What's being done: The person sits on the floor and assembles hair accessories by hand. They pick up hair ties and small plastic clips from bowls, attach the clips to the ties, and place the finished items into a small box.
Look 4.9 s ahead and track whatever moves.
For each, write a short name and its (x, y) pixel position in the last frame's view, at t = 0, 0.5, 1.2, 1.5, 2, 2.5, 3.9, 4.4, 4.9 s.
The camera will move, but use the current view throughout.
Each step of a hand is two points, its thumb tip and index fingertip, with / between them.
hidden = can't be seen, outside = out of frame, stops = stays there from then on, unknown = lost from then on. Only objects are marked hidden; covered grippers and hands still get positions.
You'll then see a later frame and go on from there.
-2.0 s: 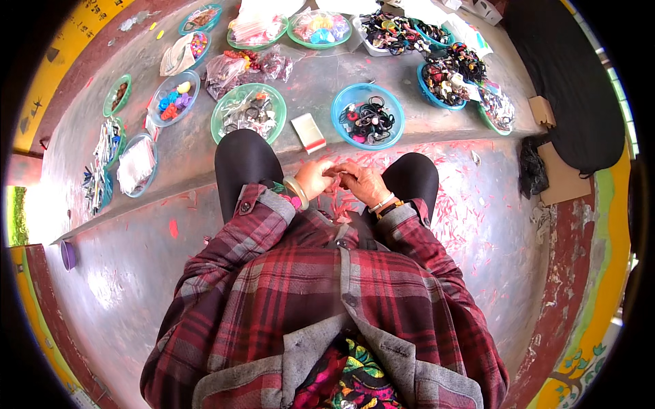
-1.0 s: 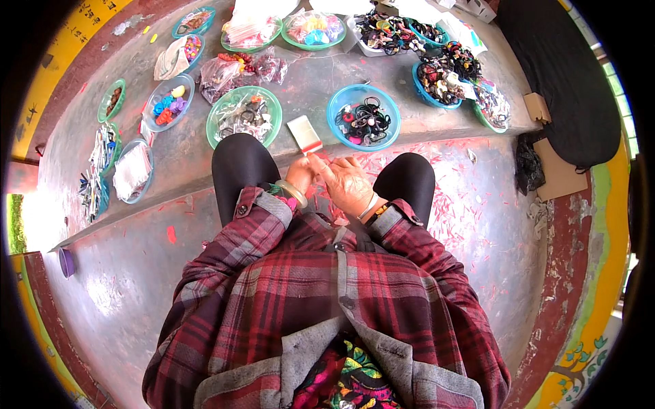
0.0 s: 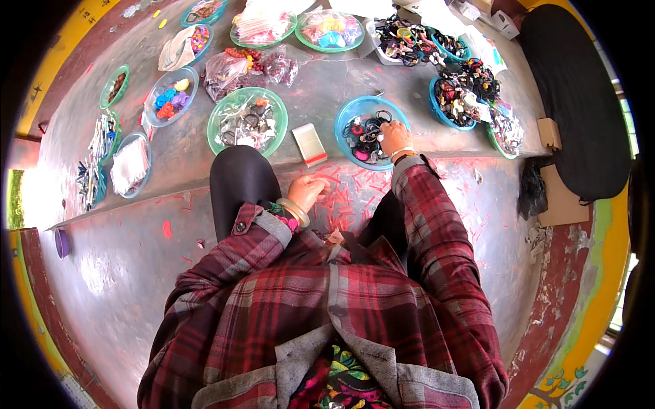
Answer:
small clear plastic bag with red strip: (326, 184) (327, 185) (330, 185) (333, 185) (333, 185) (337, 184) (338, 189) (336, 183) (339, 178)
dark hair tie with white bead: hidden hidden hidden (382, 114) (417, 125) (352, 180) (344, 188) (342, 185) (341, 175)
left hand: (322, 181)/(328, 184) (324, 184)/(330, 187) (326, 187)/(331, 188) (329, 186)/(333, 188) (328, 182)/(332, 185) (331, 181)/(336, 183) (340, 194)/(347, 184) (340, 187)/(346, 183) (338, 185)/(346, 181)
right hand: (384, 135)/(384, 130) (377, 136)/(380, 134) (378, 134)/(381, 130) (385, 114)/(385, 114) (425, 128)/(416, 123) (350, 185)/(354, 177) (349, 191)/(346, 188) (349, 194)/(340, 182) (348, 189)/(345, 178)

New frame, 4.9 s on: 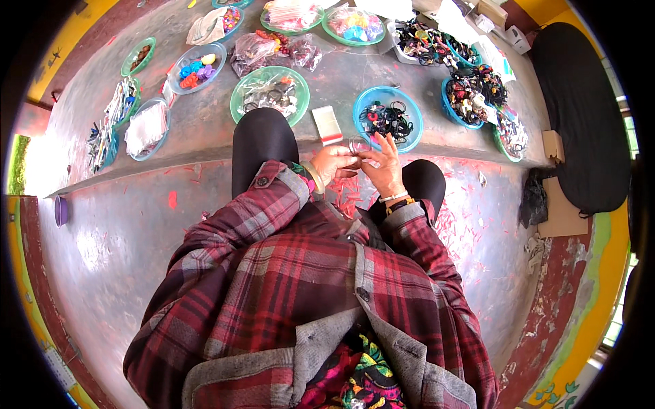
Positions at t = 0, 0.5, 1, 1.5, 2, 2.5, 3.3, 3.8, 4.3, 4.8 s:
small clear plastic bag with red strip: (354, 152) (354, 154) (354, 162) (364, 143) (370, 146) (363, 153) (361, 165) (360, 170) (364, 170) (368, 165)
dark hair tie with white bead: (357, 149) (358, 152) (355, 164) (358, 144) (370, 148) (360, 156) (361, 173) (357, 179) (361, 175) (364, 171)
left hand: (354, 158)/(360, 156) (348, 150)/(356, 155) (349, 155)/(356, 154) (345, 138)/(356, 136) (347, 138)/(364, 133) (346, 141)/(360, 143) (357, 155)/(367, 156) (357, 159)/(367, 162) (362, 171)/(371, 167) (355, 160)/(362, 157)
right hand: (362, 164)/(361, 153) (362, 166)/(358, 156) (363, 175)/(359, 165) (384, 154)/(380, 142) (384, 164)/(379, 159) (389, 169)/(389, 157) (375, 172)/(375, 162) (368, 178)/(367, 174) (369, 178)/(365, 177) (370, 170)/(374, 163)

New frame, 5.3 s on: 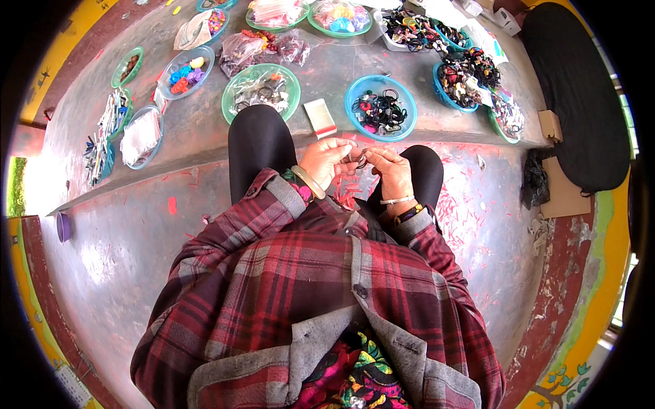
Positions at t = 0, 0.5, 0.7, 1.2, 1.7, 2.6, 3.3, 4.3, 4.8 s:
small clear plastic bag with red strip: (357, 155) (356, 158) (355, 157) (358, 162) (353, 164) (356, 164) (346, 160) (347, 168) (348, 167)
left hand: (345, 147)/(353, 145) (344, 144)/(354, 150) (345, 144)/(354, 148) (349, 151)/(354, 152) (343, 145)/(349, 147) (346, 148)/(352, 148) (348, 159)/(353, 157) (347, 171)/(352, 173) (346, 173)/(351, 174)
right hand: (370, 155)/(367, 150) (374, 153)/(370, 153) (374, 153)/(371, 153) (372, 154)/(369, 154) (369, 157)/(365, 158) (373, 155)/(368, 156) (356, 158)/(353, 151) (354, 167)/(357, 167) (353, 168)/(355, 169)

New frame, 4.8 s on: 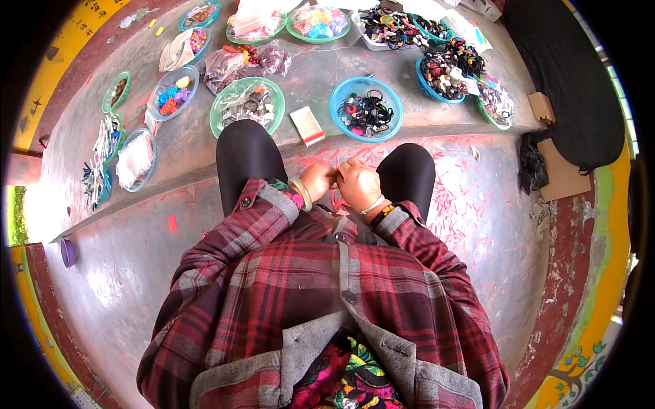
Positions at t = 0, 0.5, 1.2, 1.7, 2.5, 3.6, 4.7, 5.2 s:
left hand: (336, 178)/(341, 179) (334, 181)/(339, 181) (336, 172)/(341, 172) (335, 170)/(341, 167) (337, 169)/(345, 166) (324, 154)/(334, 157) (324, 154)/(334, 156) (321, 150)/(332, 151)
right hand: (342, 173)/(344, 173) (340, 175)/(344, 176) (344, 167)/(346, 165) (344, 168)/(346, 166) (348, 165)/(351, 163) (448, 200)/(449, 198) (456, 181)/(455, 182) (346, 162)/(344, 158)

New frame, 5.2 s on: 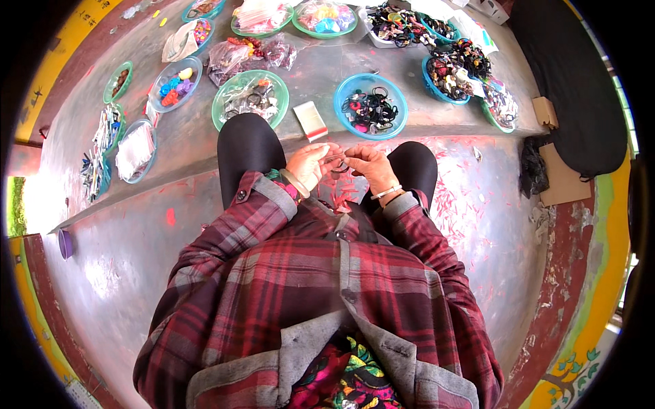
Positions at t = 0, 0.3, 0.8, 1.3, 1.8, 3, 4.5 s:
left hand: (324, 146)/(335, 147) (330, 148)/(341, 150) (337, 157)/(341, 157) (334, 156)/(340, 154) (331, 155)/(338, 152) (338, 158)/(342, 161) (337, 147)/(343, 157)
right hand: (349, 159)/(348, 155) (352, 158)/(351, 155) (354, 158)/(352, 158) (354, 161)/(350, 154) (357, 161)/(352, 162) (348, 160)/(348, 161) (362, 152)/(360, 158)

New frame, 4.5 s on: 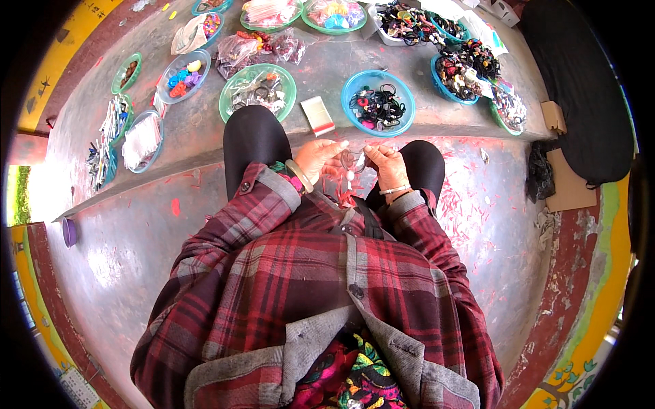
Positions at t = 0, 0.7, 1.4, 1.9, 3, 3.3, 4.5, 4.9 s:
small clear plastic bag with red strip: (351, 166) (348, 166) (350, 161) (236, 78) (260, 89) stops
dark hair tie with white bead: (352, 163) (349, 164) (350, 160) (238, 83) hidden hidden hidden hidden
stack of flat plastic bags with red stripe: (317, 116) (317, 116) (317, 116) (317, 116) (317, 116) (317, 116) (318, 117) (327, 126)
left hand: (343, 141)/(348, 152) (342, 148)/(347, 153) (341, 144)/(343, 146) (216, 85)/(222, 83) (232, 70)/(240, 67) (286, 97)/(295, 97) (297, 109)/(301, 111) (319, 115)/(329, 114)
right hand: (368, 148)/(365, 154) (364, 150)/(361, 154) (374, 146)/(367, 149) (382, 139)/(371, 147) (343, 162)/(343, 167) (336, 145)/(336, 148) (330, 125)/(328, 126) (348, 143)/(346, 144)

